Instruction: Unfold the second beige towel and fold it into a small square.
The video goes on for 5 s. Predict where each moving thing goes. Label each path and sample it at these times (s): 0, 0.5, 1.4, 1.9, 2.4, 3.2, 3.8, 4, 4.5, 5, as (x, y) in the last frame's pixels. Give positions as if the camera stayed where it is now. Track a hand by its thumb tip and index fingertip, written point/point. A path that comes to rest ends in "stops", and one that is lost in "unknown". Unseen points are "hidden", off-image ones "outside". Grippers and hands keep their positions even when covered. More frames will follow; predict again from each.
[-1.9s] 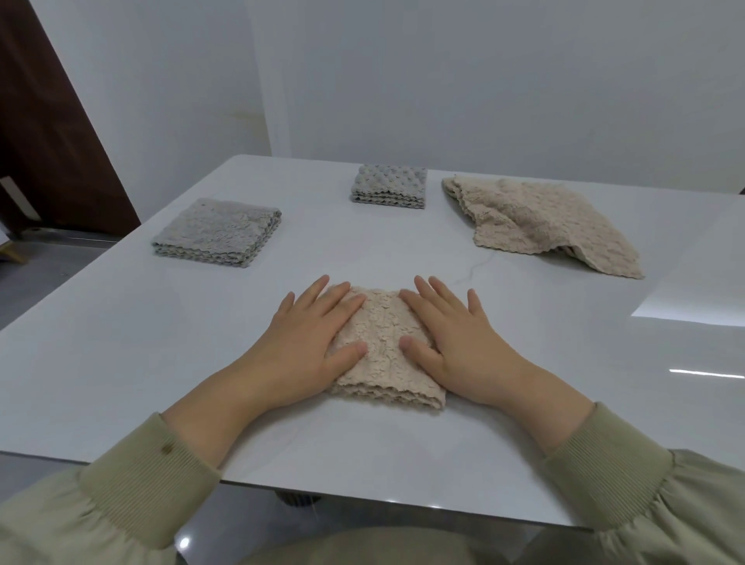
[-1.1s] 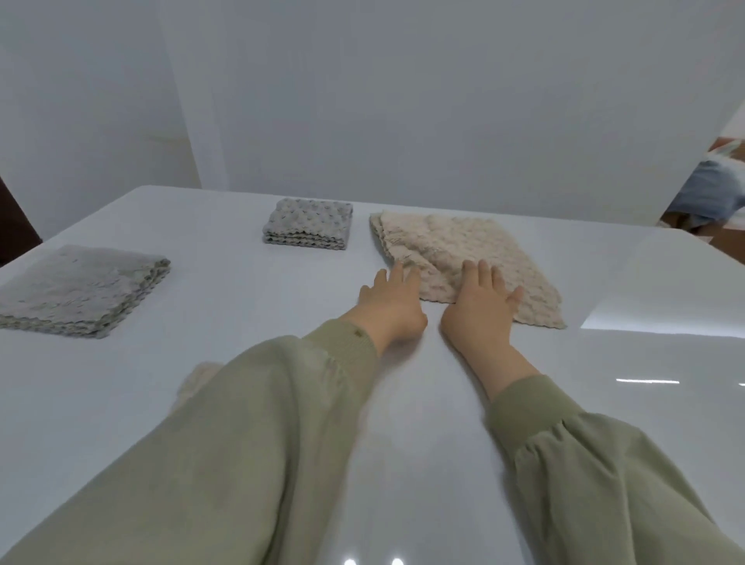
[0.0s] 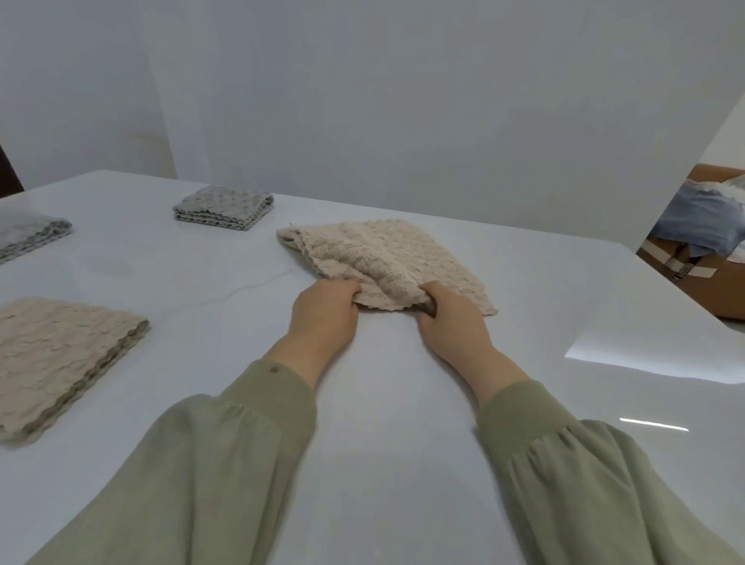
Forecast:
beige shell-textured towel: (387, 261) (359, 256) (358, 247) (431, 285) (397, 324) (418, 331) (413, 314) (411, 309) (417, 317) (411, 321)
left hand: (347, 294)/(358, 289) (362, 310)/(367, 269) (308, 273)/(316, 268) (392, 242)/(412, 257) (326, 283)/(320, 258) (354, 303)/(345, 259) (341, 359)/(371, 333) (344, 342)/(373, 322) (337, 334)/(373, 302) (371, 330)/(351, 351)
right hand: (423, 308)/(416, 288) (413, 303)/(409, 285) (437, 263)/(423, 268) (476, 187)/(454, 197) (477, 279)/(477, 272) (493, 319)/(483, 290) (430, 363)/(416, 359) (441, 335)/(443, 339) (425, 323)/(447, 352) (430, 320)/(434, 333)

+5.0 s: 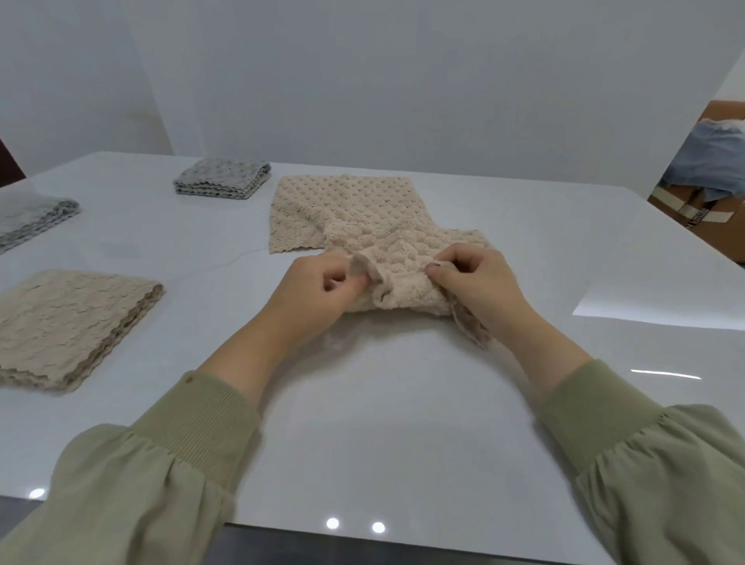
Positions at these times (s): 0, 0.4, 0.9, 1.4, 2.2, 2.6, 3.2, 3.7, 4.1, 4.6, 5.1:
beige shell-textured towel: (407, 266) (398, 303) (404, 303) (410, 308) (414, 306) (416, 316) (434, 292) (436, 303) (427, 310) (398, 310) (335, 331)
left hand: (369, 275)/(353, 299) (327, 240)/(346, 269) (366, 295)/(369, 273) (347, 284)/(353, 262) (516, 364)/(517, 368) (494, 296)/(516, 301) (454, 337)/(444, 312) (443, 351)/(442, 358) (383, 262)/(402, 264) (330, 260)/(326, 216) (237, 273)/(243, 236)
right hand: (427, 266)/(431, 278) (478, 260)/(478, 283) (492, 318)/(498, 320) (476, 283)/(487, 264) (507, 256)/(489, 264) (489, 288)/(480, 272) (482, 354)/(505, 340) (577, 314)/(549, 325) (485, 280)/(470, 276) (454, 261)/(465, 248) (391, 266)/(399, 263)

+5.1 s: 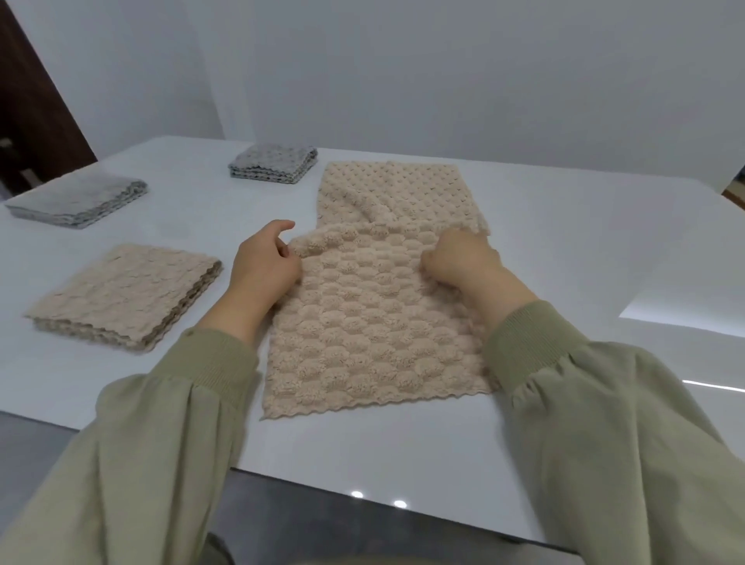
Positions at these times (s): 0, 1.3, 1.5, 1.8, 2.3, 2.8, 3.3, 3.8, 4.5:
beige shell-textured towel: (378, 315) (394, 316) (395, 316) (392, 310) (388, 249) (388, 266) (391, 272) stops
left hand: (288, 254)/(295, 219) (291, 224)/(287, 213) (294, 228)/(292, 218) (291, 228)/(302, 226) (286, 190)/(301, 178) (291, 241)/(299, 235) (285, 265)/(307, 254) (286, 285)/(308, 274) (355, 296)/(352, 299)
right hand: (436, 254)/(444, 251) (474, 199)/(482, 235) (491, 186)/(487, 237) (467, 233)/(479, 232) (481, 180)/(464, 183) (494, 224)/(463, 230) (493, 268)/(485, 252) (496, 269)/(487, 249) (421, 300)/(418, 304)

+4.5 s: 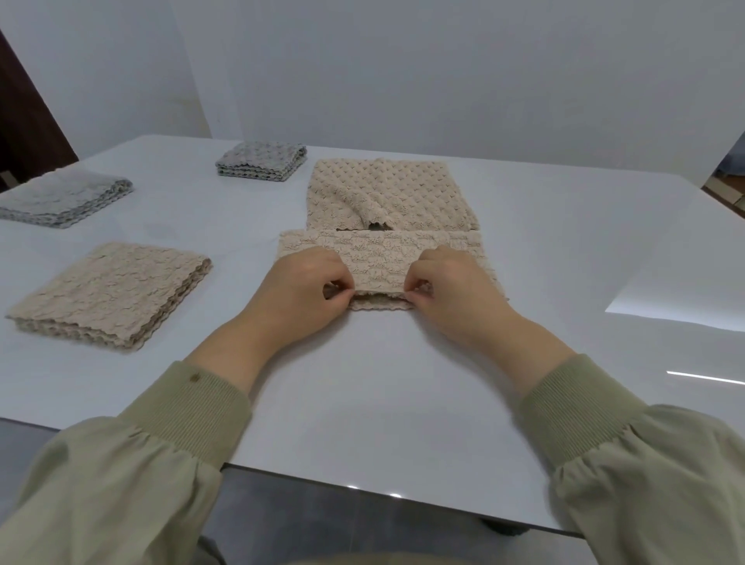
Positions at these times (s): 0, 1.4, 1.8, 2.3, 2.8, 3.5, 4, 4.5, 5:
beige shell-textured towel: (382, 267) (392, 275) (393, 275) (381, 277) (377, 277) (389, 274) (393, 274) (408, 276) (397, 269)
left hand: (347, 291)/(344, 294) (361, 257)/(349, 233) (384, 258)/(376, 234) (455, 297)/(449, 254) (443, 265)/(437, 244) (391, 252)/(376, 221) (418, 280)/(399, 239) (433, 230)/(418, 187) (404, 217)/(386, 229)
right hand: (413, 294)/(410, 298) (457, 245)/(471, 223) (430, 247)/(426, 239) (473, 247)/(481, 259) (477, 238)/(487, 244) (475, 236)/(481, 257) (456, 238)/(473, 220) (465, 213)/(465, 186) (459, 247)/(468, 252)

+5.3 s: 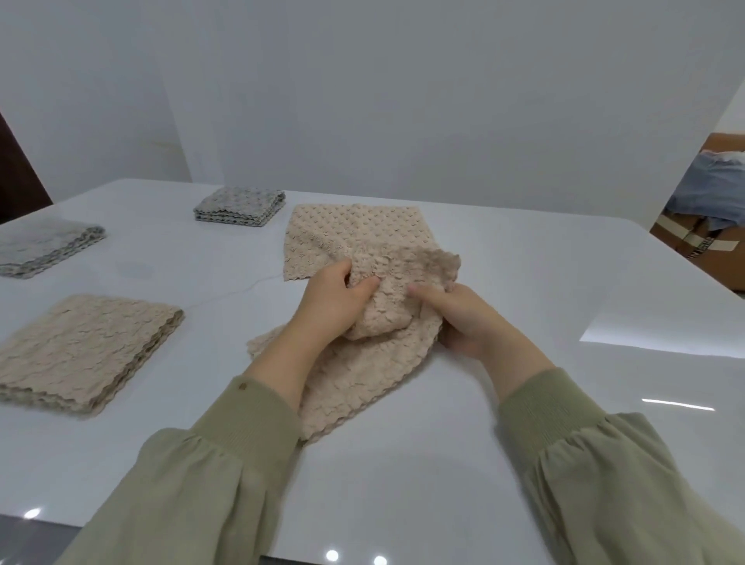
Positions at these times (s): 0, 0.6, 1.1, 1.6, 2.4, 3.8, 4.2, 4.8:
beige shell-textured towel: (370, 338) (411, 365) (405, 362) (406, 357) (403, 360) (403, 363) (398, 331) (398, 321)
left hand: (377, 274)/(370, 283) (360, 287)/(357, 289) (355, 288)/(356, 270) (352, 277)/(346, 286) (334, 286)/(326, 262) (355, 284)/(350, 279) (336, 258)/(344, 259) (360, 296)/(350, 272)
right hand: (406, 289)/(398, 288) (418, 289)/(423, 287) (407, 279)/(412, 289) (415, 281)/(417, 274) (405, 283)/(418, 293) (414, 280)/(423, 280) (422, 253)/(415, 248) (431, 281)/(433, 276)

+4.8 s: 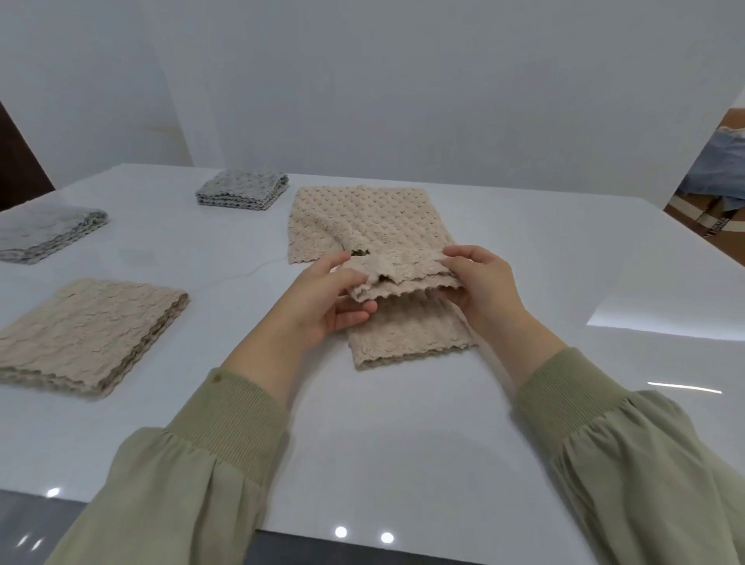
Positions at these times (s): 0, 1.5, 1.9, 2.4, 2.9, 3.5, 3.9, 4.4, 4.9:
beige shell-textured towel: (405, 303) (408, 310) (409, 310) (406, 314) (395, 316) (397, 318) (398, 318) (404, 317) (402, 301)
left hand: (366, 278)/(356, 254) (403, 318)/(405, 282) (402, 319)/(403, 283) (397, 332)/(400, 287) (357, 288)/(366, 258) (323, 282)/(348, 275) (381, 315)/(375, 277) (371, 283)/(344, 295) (363, 269)/(359, 249)
right hand: (439, 262)/(441, 256) (441, 307)/(442, 301) (463, 319)/(451, 318) (471, 334)/(455, 342) (402, 295)/(402, 267) (401, 298)/(402, 268) (411, 303)/(409, 273) (441, 280)/(449, 303) (421, 284)/(426, 282)

